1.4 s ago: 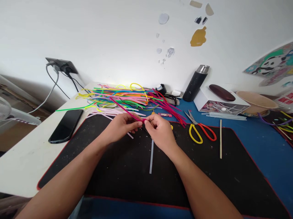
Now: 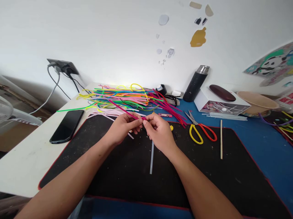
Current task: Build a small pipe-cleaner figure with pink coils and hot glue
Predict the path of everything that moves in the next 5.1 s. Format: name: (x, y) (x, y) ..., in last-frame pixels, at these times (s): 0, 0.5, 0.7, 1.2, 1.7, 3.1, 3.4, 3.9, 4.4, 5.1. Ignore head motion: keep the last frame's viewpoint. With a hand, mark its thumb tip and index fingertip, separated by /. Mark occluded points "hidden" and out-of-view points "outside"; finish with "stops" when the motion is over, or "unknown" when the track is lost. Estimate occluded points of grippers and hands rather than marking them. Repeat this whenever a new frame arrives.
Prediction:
magenta pipe cleaner: (129, 114) (131, 111) (132, 110) (147, 111) (136, 112) (133, 112) (139, 112) (133, 113) stops
left hand: (147, 121)/(142, 123) (145, 119)/(140, 123) (144, 120)/(140, 122) (142, 122)/(142, 124) (141, 124)/(140, 127) (144, 119)/(141, 122) (142, 121)/(142, 124) (142, 123)/(142, 123) (142, 123)/(141, 126) (146, 119)/(140, 123)
right hand: (144, 121)/(145, 123) (145, 121)/(146, 125) (145, 123)/(146, 125) (144, 127)/(143, 128) (143, 126)/(143, 128) (145, 123)/(146, 126) (144, 126)/(144, 128) (144, 125)/(144, 126) (144, 126)/(143, 128) (143, 122)/(144, 125)

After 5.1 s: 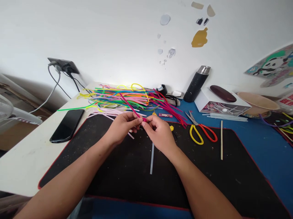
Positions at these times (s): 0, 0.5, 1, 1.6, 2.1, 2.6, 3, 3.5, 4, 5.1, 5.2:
magenta pipe cleaner: (135, 111) (134, 113) (133, 115) (139, 112) (143, 116) (134, 110) (133, 112) (132, 114) (133, 115) (135, 118) (134, 115)
left hand: (147, 119)/(141, 123) (147, 119)/(142, 122) (146, 119)/(144, 124) (143, 121)/(141, 123) (142, 125)/(142, 125) (147, 120)/(141, 120) (147, 121)/(144, 118) (147, 120)/(142, 120) (145, 119)/(144, 119) (140, 125)/(142, 125) (143, 121)/(142, 122)

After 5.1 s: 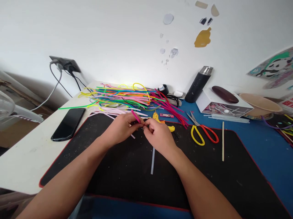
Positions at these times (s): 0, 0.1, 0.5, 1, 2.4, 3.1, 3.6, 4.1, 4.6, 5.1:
left hand: (142, 125)/(144, 125) (144, 121)/(144, 122) (149, 118)/(144, 118) (143, 123)/(143, 124) (144, 122)/(144, 124) (150, 119)/(145, 122) (145, 122)/(143, 123) (151, 122)/(146, 124) (150, 119)/(144, 121) (146, 118)/(142, 122)
right hand: (145, 127)/(144, 128) (145, 125)/(145, 126) (146, 121)/(146, 124) (147, 124)/(146, 126) (146, 126)/(145, 129) (147, 121)/(148, 123) stops

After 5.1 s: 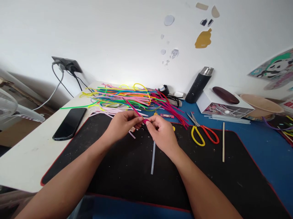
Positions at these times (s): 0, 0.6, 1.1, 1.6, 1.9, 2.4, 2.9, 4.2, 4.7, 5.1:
magenta pipe cleaner: (138, 113) (142, 114) (148, 120) (142, 113) (141, 111) (146, 109) (146, 109) (145, 118) (142, 117) (143, 116)
left hand: (146, 118)/(142, 122) (143, 122)/(142, 125) (142, 125)/(144, 127) (149, 124)/(147, 122) (149, 121)/(144, 120) (151, 127)/(146, 122) (144, 115)/(138, 116) (144, 119)/(139, 120) (142, 116)/(138, 116) (142, 114)/(137, 115)
right hand: (147, 122)/(147, 125) (146, 126)/(145, 127) (146, 128)/(145, 128) (148, 121)/(148, 124) (147, 122)/(146, 124) (147, 120)/(147, 123) (149, 116)/(150, 115) (151, 116)/(149, 121) (147, 120)/(145, 125) (146, 120)/(144, 126)

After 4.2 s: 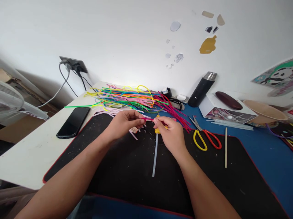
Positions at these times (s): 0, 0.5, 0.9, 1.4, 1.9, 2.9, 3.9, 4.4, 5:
magenta pipe cleaner: (149, 120) (146, 118) (146, 118) (145, 118) (144, 119) (142, 128) (141, 137) (148, 124) (147, 125)
left hand: (147, 121)/(142, 121) (146, 117)/(141, 117) (146, 115)/(141, 117) (145, 113)/(140, 115) (146, 115)/(143, 115) (152, 121)/(146, 120) (150, 125)/(147, 118) (148, 127)/(146, 129) (148, 123)/(142, 128)
right hand: (155, 118)/(152, 123) (150, 121)/(148, 126) (149, 122)/(146, 127) (148, 123)/(145, 129) (146, 125)/(144, 133) (149, 122)/(146, 121) (148, 123)/(148, 126) stops

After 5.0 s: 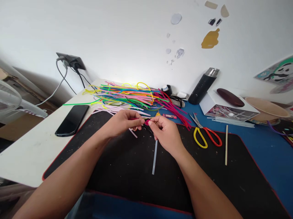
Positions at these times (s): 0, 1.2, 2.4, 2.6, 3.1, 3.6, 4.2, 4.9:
magenta pipe cleaner: (147, 122) (144, 115) (145, 113) (145, 113) (146, 114) (144, 114) (143, 114) (147, 109)
left hand: (148, 121)/(142, 126) (151, 120)/(143, 123) (150, 118)/(145, 123) (151, 119)/(145, 123) (146, 120)/(143, 124) (145, 118)/(141, 123) (151, 122)/(148, 119) (152, 119)/(146, 121)

